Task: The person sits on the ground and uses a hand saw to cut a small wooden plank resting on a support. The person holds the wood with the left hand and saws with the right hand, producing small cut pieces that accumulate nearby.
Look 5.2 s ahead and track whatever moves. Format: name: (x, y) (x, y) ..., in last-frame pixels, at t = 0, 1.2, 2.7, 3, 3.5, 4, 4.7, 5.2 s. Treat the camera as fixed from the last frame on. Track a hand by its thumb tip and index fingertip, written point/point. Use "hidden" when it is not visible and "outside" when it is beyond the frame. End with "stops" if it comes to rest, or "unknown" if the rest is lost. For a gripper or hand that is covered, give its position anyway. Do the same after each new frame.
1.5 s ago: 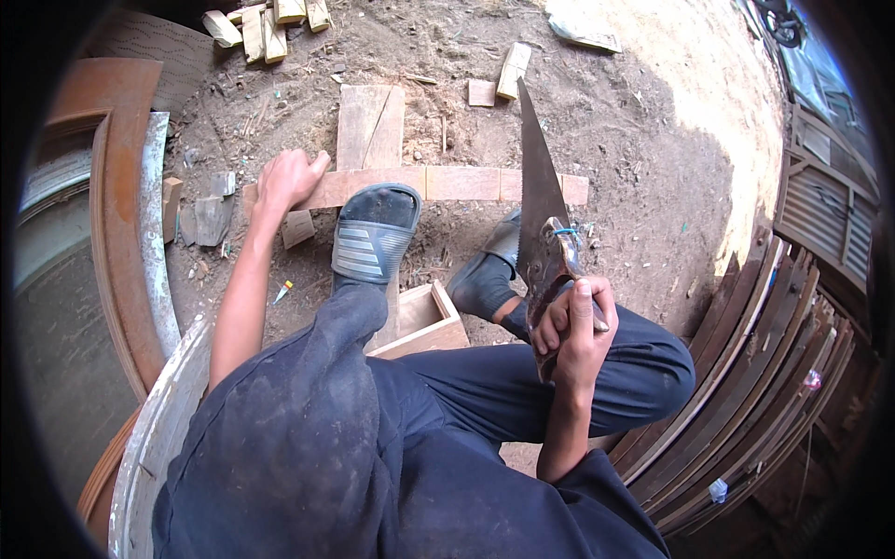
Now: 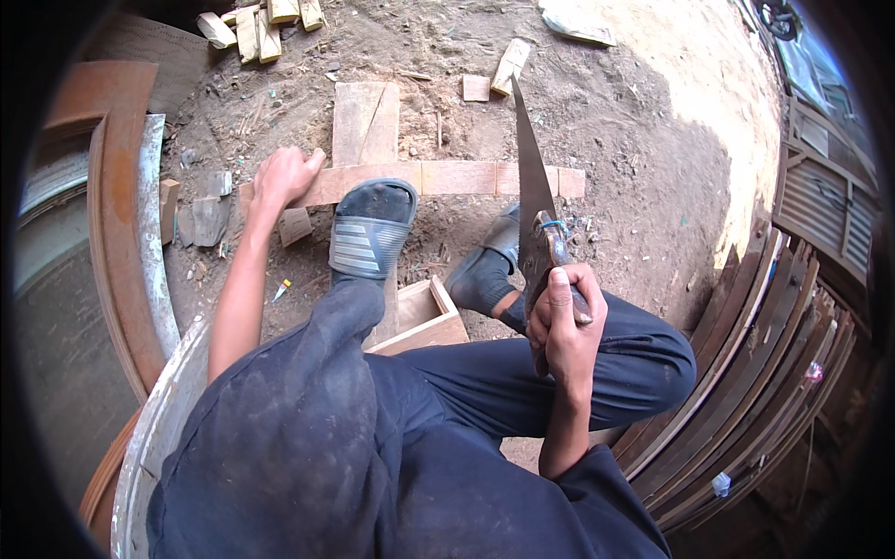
hand saw: (538, 217) (544, 222) (555, 167) (557, 202) (583, 232) (524, 227) (472, 228) (474, 248)
small square wood block: (475, 88) (475, 88) (475, 88) (475, 88) (459, 86) (460, 165) (445, 172) (450, 167)
left hand: (320, 152)/(297, 174) (321, 151)/(297, 174) (435, 94)/(422, 95) (470, 102)/(459, 77) (440, 76)/(473, 98) (450, 183)/(450, 143) (447, 190)/(446, 153) (447, 184)/(444, 153)
right hand: (561, 270)/(555, 288) (589, 278)/(577, 290) (549, 251)/(574, 220) (566, 268)/(586, 248) (599, 294)/(604, 269) (514, 301)/(542, 271) (472, 293)/(499, 259) (470, 314)/(498, 280)

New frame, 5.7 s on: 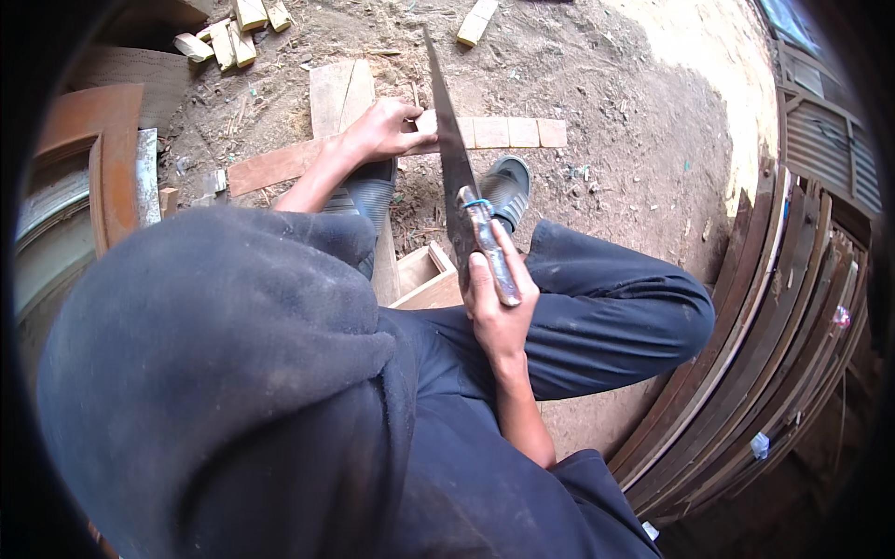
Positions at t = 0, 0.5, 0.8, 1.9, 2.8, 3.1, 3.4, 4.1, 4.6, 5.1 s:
hand saw: (460, 182) (650, 159) (635, 159) (616, 139) (492, 119) (504, 117) (490, 119) stops
long notched wooden plank: (399, 140) (404, 135) (385, 103) (372, 94) (351, 116) (352, 117) (339, 107) (333, 103) (338, 93) (339, 84)
small square wood block: (427, 123) (383, 77) stops
left hand: (429, 132)/(420, 104) (423, 146)/(438, 108) (375, 98)/(368, 82) (303, 133)/(285, 141) (258, 141)/(242, 168) (258, 141)/(243, 167) (255, 132)/(244, 165) (255, 126)/(244, 153) (259, 122)/(242, 147) (278, 110)/(254, 122)
right hand: (477, 258)/(495, 226) (657, 234)/(668, 204) (648, 228)/(655, 201) (627, 214)/(636, 183) (514, 184)/(528, 156) (523, 180)/(531, 156) (512, 180)/(522, 155) (509, 188)/(518, 159) (489, 181)/(511, 146) (485, 181)/(509, 146)

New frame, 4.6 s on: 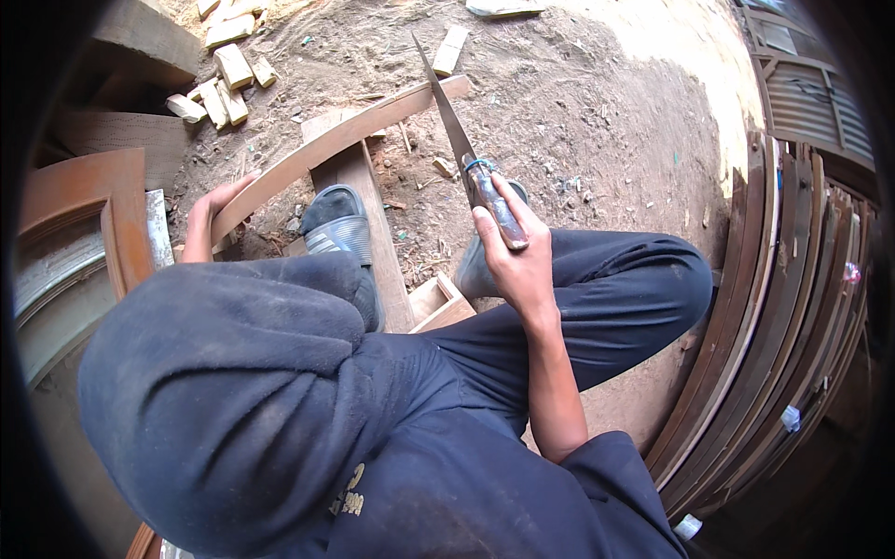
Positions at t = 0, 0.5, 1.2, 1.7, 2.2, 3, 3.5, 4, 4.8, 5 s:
hand saw: (467, 154) (466, 157) (476, 185) (439, 187) (445, 208) (460, 253) (463, 240) (458, 243) (456, 230) (446, 209)
long notched wooden plank: (329, 143) (328, 134) (335, 159) (335, 165) (336, 173) (346, 192) (345, 185) (352, 198) stops
left hand: (258, 178)/(246, 203) (275, 166)/(254, 178) (292, 212)/(279, 169) (289, 205)/(288, 172) (291, 215)/(288, 183) (306, 232)/(296, 204) (303, 224)/(296, 197) (301, 236)/(299, 209) stops
right hand: (478, 213)/(494, 177) (474, 215)/(492, 177) (495, 262)/(509, 224) (470, 254)/(480, 216) (469, 275)/(483, 231) (487, 341)/(499, 352) (482, 323)/(495, 331) (479, 333)/(494, 339) (484, 301)/(492, 311) (479, 279)/(496, 264)

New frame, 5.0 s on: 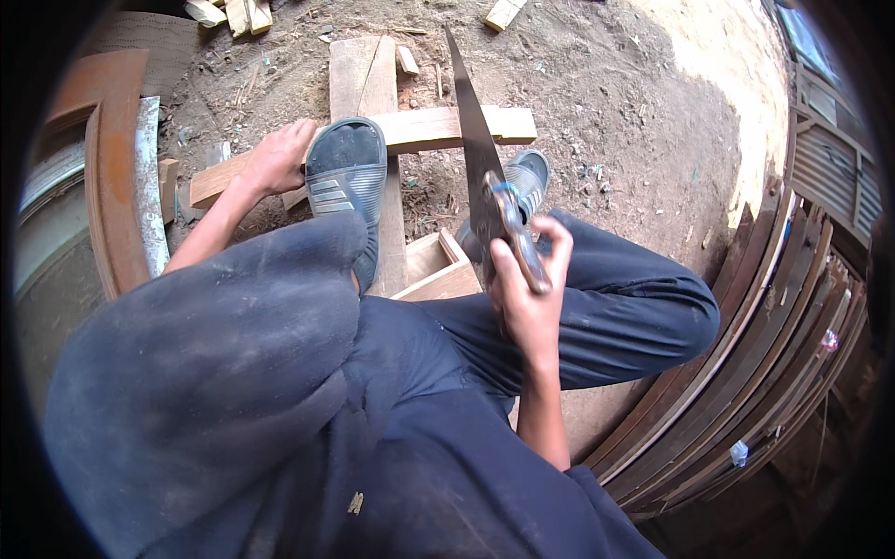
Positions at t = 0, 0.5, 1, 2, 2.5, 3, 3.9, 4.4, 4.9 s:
hand saw: (484, 168) (491, 200) (490, 221) (483, 179) (484, 160) (483, 158) (477, 152) (483, 184) (490, 204)
left hand: (304, 164)/(311, 130) (301, 170)/(308, 133) (305, 166)/(305, 135) (307, 166)/(308, 136) (307, 164)/(309, 134) (304, 164)/(309, 134) (306, 167)/(308, 141) (309, 119)/(289, 149) (306, 127)/(290, 146)
right hand: (503, 251)/(523, 239) (508, 283)/(505, 305) (493, 295)/(494, 312) (468, 272)/(484, 277) (486, 240)/(487, 257) (489, 239)/(491, 260) (489, 234)/(493, 256) (503, 275)/(509, 298) (505, 291)/(509, 313)

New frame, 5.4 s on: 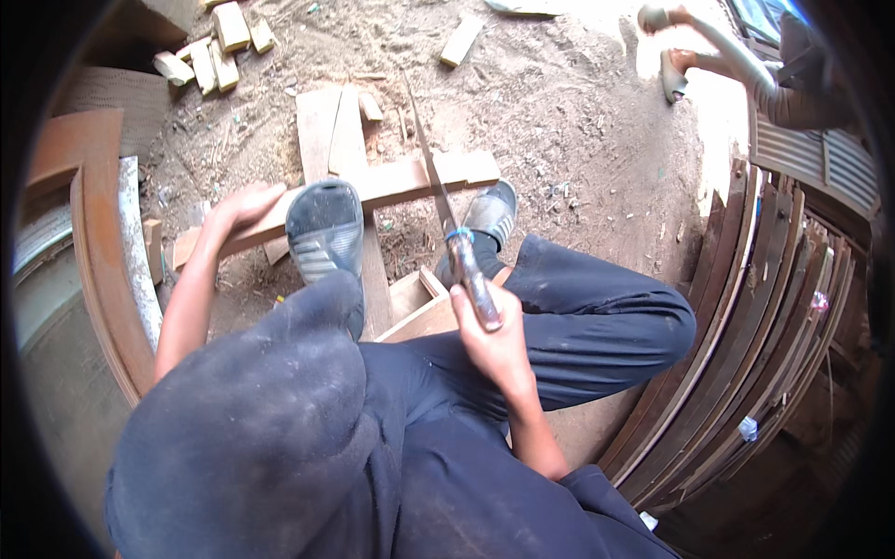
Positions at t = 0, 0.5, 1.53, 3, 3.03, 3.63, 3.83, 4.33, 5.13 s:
hand saw: (445, 212) (463, 256) (479, 270) (473, 245) (475, 247) (471, 202) (461, 191) (467, 209) (469, 227)
long notched wooden plank: (336, 197) (341, 197) (340, 206) (339, 192) (338, 194) (333, 169) (330, 156) (331, 170) (332, 170)
left hand: (283, 185)/(272, 197) (283, 188)/(265, 204) (289, 192)/(274, 214) (292, 192)/(280, 200) (289, 194)/(276, 199) (266, 221)/(262, 195) (283, 219)/(274, 185) (277, 220)/(273, 178) (277, 219)/(272, 175)
right hand: (459, 294)/(462, 306) (483, 342)/(489, 359) (511, 367)/(517, 384) (509, 332)/(514, 348) (512, 332)/(516, 347) (492, 273)/(499, 289) (490, 266)/(494, 282) (498, 293)/(500, 307) (500, 310)/(505, 327)

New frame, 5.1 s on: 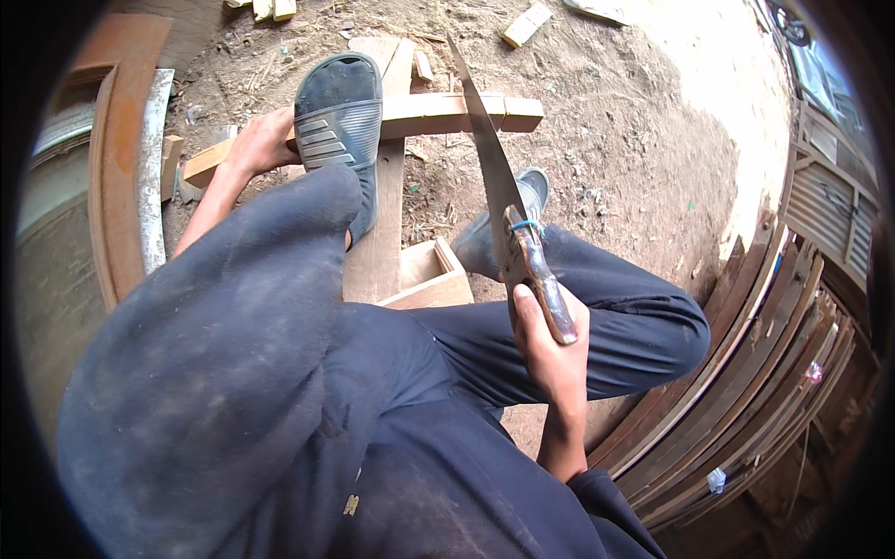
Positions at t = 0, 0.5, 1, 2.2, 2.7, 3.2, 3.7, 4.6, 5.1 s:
hand saw: (505, 196) (499, 183) (503, 180) (495, 191) (496, 167) (497, 195) (488, 164) (498, 184) (501, 195)
left hand: (302, 156)/(307, 111) (300, 152)/(300, 117) (428, 131)/(444, 87) (444, 132)/(452, 109) (438, 126)/(460, 108) (436, 125)/(459, 109) (438, 123)/(456, 109) (444, 124)/(458, 108) (436, 123)/(455, 108)
right hand: (519, 290)/(520, 309) (511, 275)/(514, 297) (512, 265)/(509, 280) (504, 281)/(500, 297) (503, 263)/(500, 276) (502, 285)/(503, 299) (495, 253)/(497, 273) (505, 274)/(508, 293) (511, 287)/(514, 305)

